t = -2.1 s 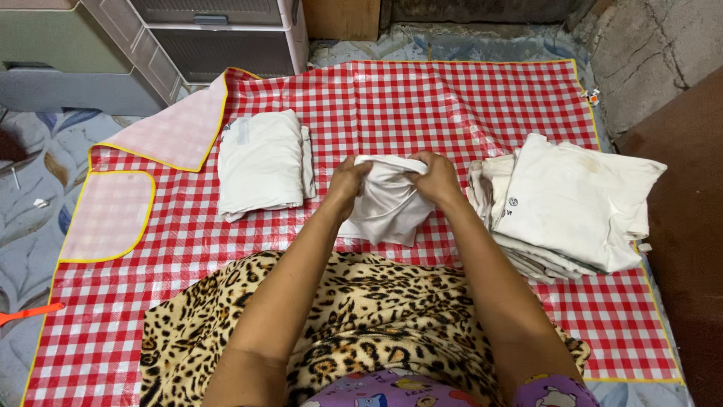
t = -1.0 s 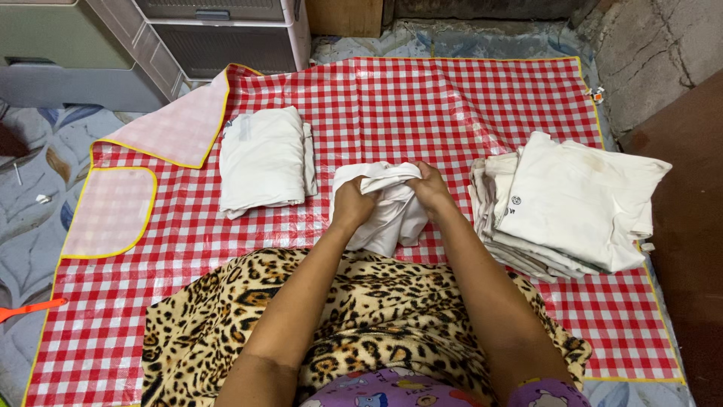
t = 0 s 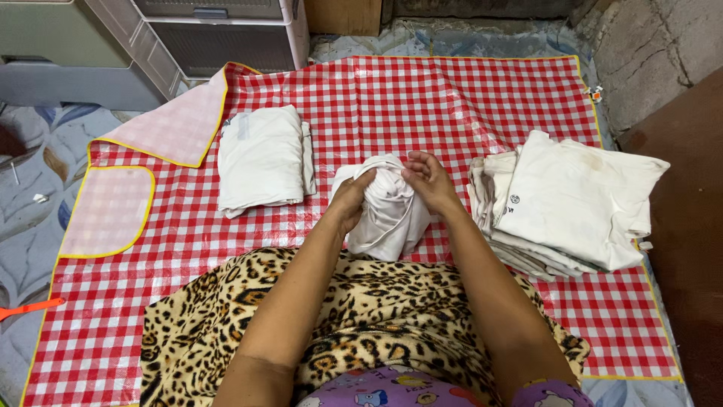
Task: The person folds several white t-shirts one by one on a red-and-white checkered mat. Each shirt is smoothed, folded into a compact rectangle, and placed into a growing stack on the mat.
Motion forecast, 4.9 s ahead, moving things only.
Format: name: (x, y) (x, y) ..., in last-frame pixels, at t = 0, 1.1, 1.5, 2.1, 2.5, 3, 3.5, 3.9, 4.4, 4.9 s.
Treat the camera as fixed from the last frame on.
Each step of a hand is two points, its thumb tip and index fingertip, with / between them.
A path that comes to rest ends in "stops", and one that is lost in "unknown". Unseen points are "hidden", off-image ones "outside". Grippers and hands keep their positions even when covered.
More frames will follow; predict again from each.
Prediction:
left hand: (373, 171)/(380, 176) (378, 181)/(373, 177) (401, 191)/(387, 175) (393, 197)/(388, 171) (368, 180)/(368, 171) (370, 185)/(372, 176) (368, 187)/(367, 177) (376, 192)/(371, 190) (389, 194)/(390, 192) (370, 157)/(386, 162)
right hand: (400, 176)/(411, 156) (406, 180)/(403, 177) (399, 188)/(395, 175) (397, 184)/(403, 160) (407, 173)/(399, 165) (390, 200)/(407, 173) (400, 187)/(395, 173) (402, 182)/(395, 170) (401, 167)/(402, 161) (413, 155)/(418, 158)

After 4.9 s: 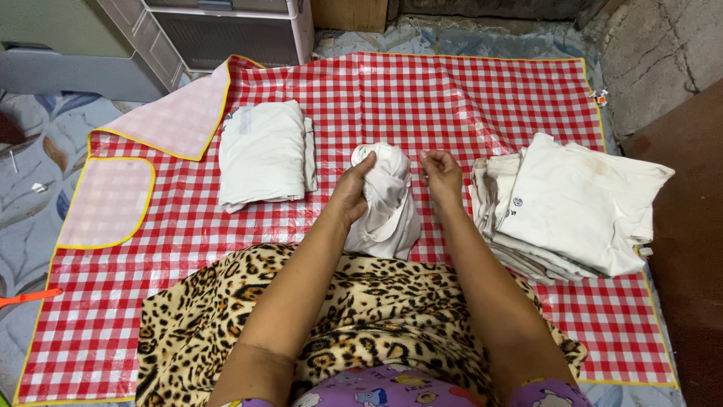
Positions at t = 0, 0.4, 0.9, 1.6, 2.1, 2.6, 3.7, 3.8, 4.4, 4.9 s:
white t-shirt: (384, 203) (382, 203) (390, 188) (392, 176) (385, 199) (386, 214) (385, 218) (385, 219) (398, 215) (413, 202)
left hand: (375, 154)/(391, 159) (383, 173)/(382, 163) (369, 176)/(350, 174) (341, 190)/(349, 188) (359, 186)/(370, 187) (385, 217)/(384, 217) (383, 218)/(378, 220) (385, 216)/(382, 218) (361, 232)/(353, 214) (357, 171)/(375, 169)
right hand: (418, 153)/(423, 156) (398, 168)/(400, 172) (449, 131)/(434, 134) (506, 119)/(488, 117) (459, 177)/(448, 178) (434, 218)/(429, 219) (433, 225)/(459, 206) (420, 229)/(445, 200) (452, 188)/(441, 184) (483, 170)/(476, 164)

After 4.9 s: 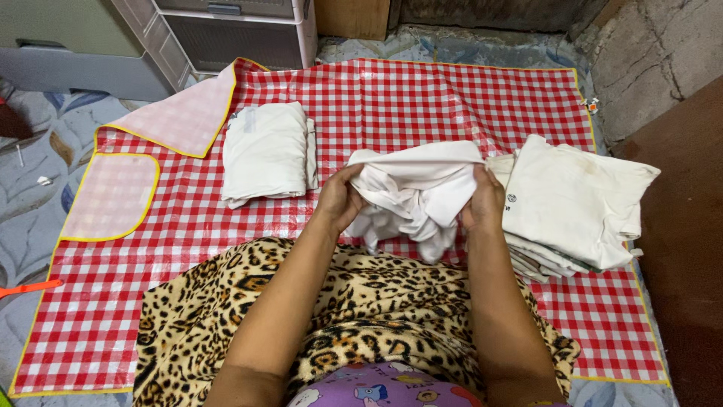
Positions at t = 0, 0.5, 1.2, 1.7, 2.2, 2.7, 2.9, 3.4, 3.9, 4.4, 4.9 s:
white t-shirt: (410, 196) (398, 195) (400, 202) (406, 200) (390, 212) (400, 211) (402, 212) (395, 209) (392, 210) (395, 210) (397, 213)
left hand: (357, 163)/(374, 163) (386, 174)/(385, 151) (356, 188)/(350, 175) (362, 171)/(372, 165) (386, 183)/(378, 163) (368, 196)/(366, 184) (369, 186)/(373, 182) (358, 166)/(375, 165) (388, 196)/(377, 170) (370, 185)/(366, 183) (371, 180)/(381, 180)
right hand: (478, 166)/(472, 160) (396, 190)/(406, 174) (440, 158)/(434, 163) (450, 154)/(445, 161) (392, 193)/(398, 187) (438, 159)/(430, 164) (445, 159)/(436, 166) (428, 173)/(433, 166) (408, 187)/(412, 182) (422, 181)/(426, 181) (430, 177)/(434, 176)

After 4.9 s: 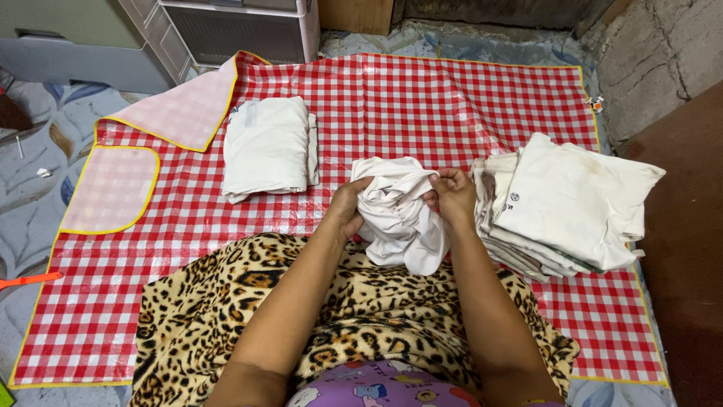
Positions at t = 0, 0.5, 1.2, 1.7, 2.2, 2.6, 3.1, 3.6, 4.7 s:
white t-shirt: (398, 211) (390, 212) (400, 210) (405, 209) (398, 206) (394, 204) (404, 196) (401, 197) (388, 202)
left hand: (372, 177)/(382, 178) (373, 179)/(382, 174) (370, 184)/(365, 184) (388, 218)/(377, 199) (377, 178)/(379, 178) (365, 162)/(383, 163) (393, 185)/(362, 180) (333, 162)/(341, 158) (315, 169)/(310, 170)
right hand: (431, 175)/(435, 174) (395, 200)/(401, 182) (450, 158)/(444, 157) (463, 148)/(459, 145) (436, 177)/(447, 166) (417, 190)/(420, 193) (437, 171)/(431, 167) (458, 176)/(467, 171) (442, 174)/(442, 170)

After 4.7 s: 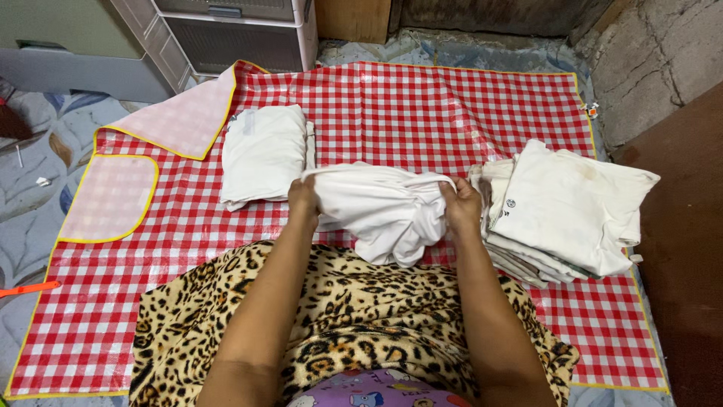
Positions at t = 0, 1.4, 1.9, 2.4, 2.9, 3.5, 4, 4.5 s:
white t-shirt: (386, 209) (397, 206) (400, 215) (395, 212) (386, 212) (395, 207) (398, 210) (409, 198)
left hand: (314, 176)/(309, 178) (328, 192)/(328, 187) (375, 192)/(370, 183) (356, 167)/(360, 168) (372, 167)/(376, 169) (333, 166)/(337, 164) (360, 185)/(361, 173) (345, 179)/(346, 171)
right hand: (440, 181)/(439, 177) (472, 167)/(464, 160) (450, 169)/(446, 166) (463, 175)/(471, 167) (413, 186)/(416, 187) (450, 175)/(449, 177) (441, 175)/(437, 174) (486, 171)/(478, 168)

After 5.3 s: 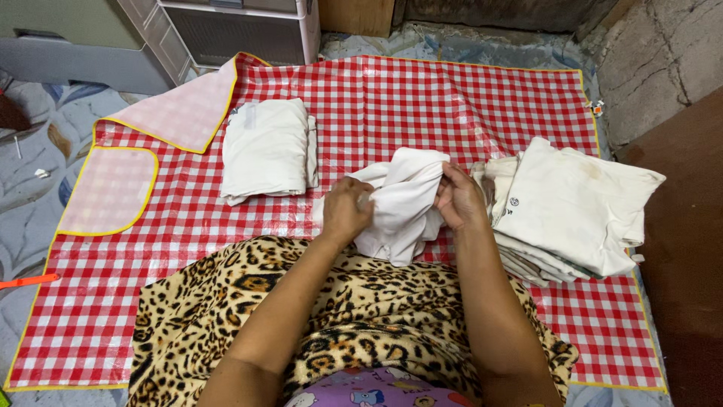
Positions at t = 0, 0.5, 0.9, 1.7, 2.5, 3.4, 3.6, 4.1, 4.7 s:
white t-shirt: (398, 205) (381, 203) (391, 208) (395, 196) (394, 200) (387, 205) (389, 203) stops
left hand: (367, 204)/(367, 193) (382, 183)/(382, 183) (385, 199)/(379, 186) (337, 202)/(340, 199) (378, 195)/(376, 195) (367, 171)/(370, 178) (343, 171)/(346, 174) (365, 210)/(362, 194) (379, 175)/(380, 175)
right hand: (447, 164)/(439, 161) (395, 203)/(409, 185) (417, 176)/(414, 179) (471, 161)/(462, 160) (458, 161)/(446, 157) (405, 180)/(410, 179) (440, 168)/(440, 166) (449, 169)/(445, 170) (439, 175)/(439, 175)

